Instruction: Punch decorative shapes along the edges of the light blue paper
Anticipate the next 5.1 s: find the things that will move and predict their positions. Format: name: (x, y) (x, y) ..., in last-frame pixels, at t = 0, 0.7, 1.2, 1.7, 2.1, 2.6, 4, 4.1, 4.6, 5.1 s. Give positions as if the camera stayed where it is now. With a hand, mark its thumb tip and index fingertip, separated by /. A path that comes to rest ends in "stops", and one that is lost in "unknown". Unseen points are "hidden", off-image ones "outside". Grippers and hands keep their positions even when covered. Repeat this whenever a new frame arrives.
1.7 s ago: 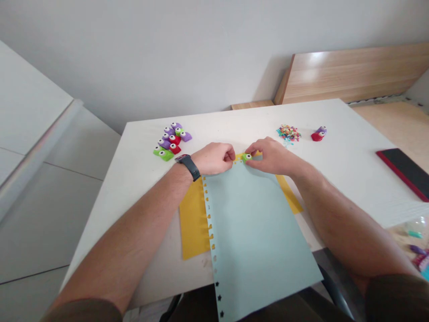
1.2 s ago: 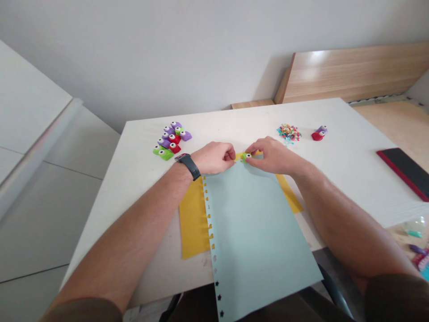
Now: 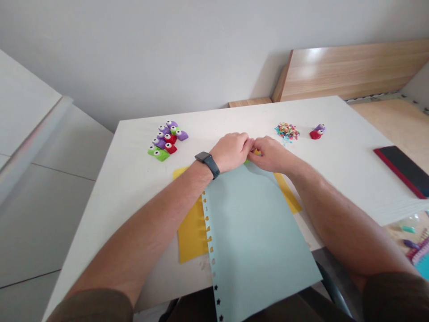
left hand: (252, 141)/(247, 149) (250, 145)/(247, 150) (250, 144)/(247, 149) (246, 142)/(244, 149) (236, 156)/(236, 154) (230, 162)/(234, 158) (229, 160)/(231, 158) (233, 155)/(233, 155) (248, 144)/(247, 148) (248, 144)/(246, 151)

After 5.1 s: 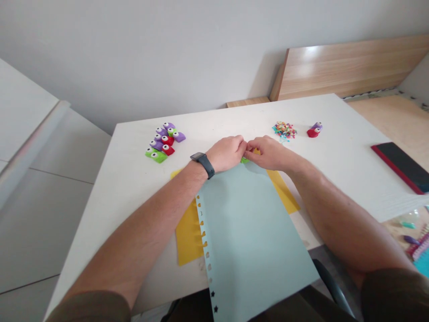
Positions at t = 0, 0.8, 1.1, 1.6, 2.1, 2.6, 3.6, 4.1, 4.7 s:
left hand: (246, 143)/(244, 151) (236, 161)/(238, 155) (236, 160)/(238, 156) (245, 146)/(243, 151) (248, 146)/(244, 153) (249, 147)/(245, 152) (247, 148)/(243, 152) (239, 151)/(238, 152) (232, 162)/(237, 158)

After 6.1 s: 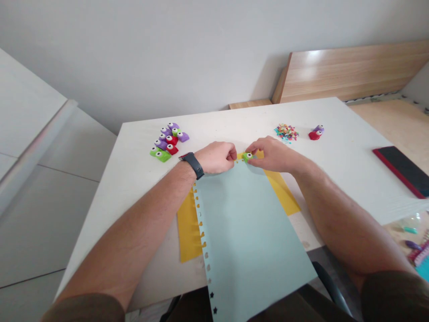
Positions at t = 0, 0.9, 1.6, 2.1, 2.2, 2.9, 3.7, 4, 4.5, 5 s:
left hand: (229, 164)/(235, 160) (244, 147)/(242, 150) (254, 147)/(249, 152) (254, 147)/(250, 152) (254, 147)/(250, 153) (252, 145)/(248, 154) (240, 160)/(242, 152) stops
right hand: (251, 160)/(247, 155) (248, 151)/(248, 156) stops

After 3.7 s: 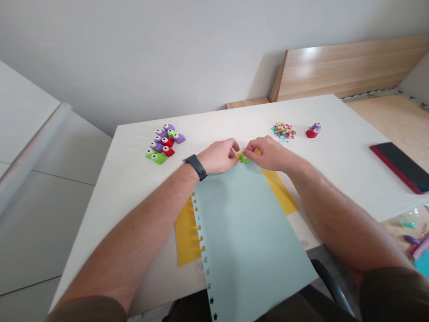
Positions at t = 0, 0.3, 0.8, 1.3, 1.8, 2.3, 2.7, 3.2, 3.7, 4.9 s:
green craft punch: (244, 158) (244, 158) (243, 157) (243, 158) (245, 160) (246, 160) (246, 160) (246, 160) (244, 159) (251, 145)
left hand: (237, 160)/(239, 153) (236, 159)/(239, 154) (236, 160)/(239, 155) (236, 159)/(238, 155) (249, 149)/(245, 154) (251, 148)/(245, 156) (251, 149)/(245, 156) (251, 150)/(245, 155) (243, 149)/(241, 153) (235, 165)/(233, 167)
right hand: (246, 151)/(247, 157) (246, 152)/(248, 158) (246, 152)/(247, 157) (246, 152)/(248, 157) (246, 151)/(248, 156) (246, 152)/(250, 156) (246, 153)/(249, 156) (247, 152)/(246, 155) (244, 152)/(247, 157) (251, 146)/(250, 145)

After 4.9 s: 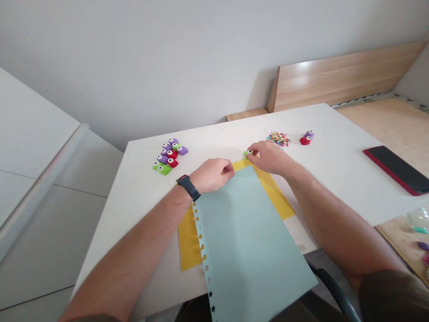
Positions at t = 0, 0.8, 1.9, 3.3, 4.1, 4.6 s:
light blue paper sheet: (246, 238) (246, 248) stops
green craft punch: (248, 154) (253, 155) (250, 177) stops
left hand: (233, 172)/(232, 175) (230, 196)/(231, 193) stops
right hand: (249, 154)/(248, 153) (249, 157)/(249, 152) (235, 155)/(226, 166) (261, 125)/(256, 145) (245, 136)/(237, 156) unknown

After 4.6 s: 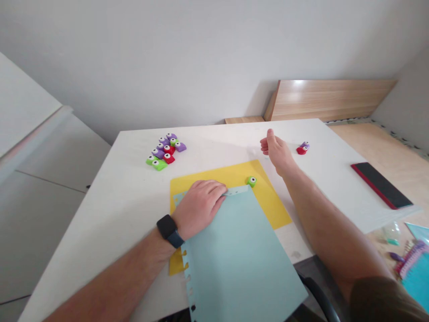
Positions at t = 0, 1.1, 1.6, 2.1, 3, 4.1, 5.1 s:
light blue paper sheet: (238, 252) (233, 248) (232, 245) stops
green craft punch: (251, 181) (251, 181) (273, 146) (284, 150) (301, 156) stops
purple craft punch: (180, 146) (180, 146) (180, 146) (180, 146) (180, 146) (189, 140) (235, 159)
left hand: (226, 197)/(228, 193) (219, 192)/(223, 179) stops

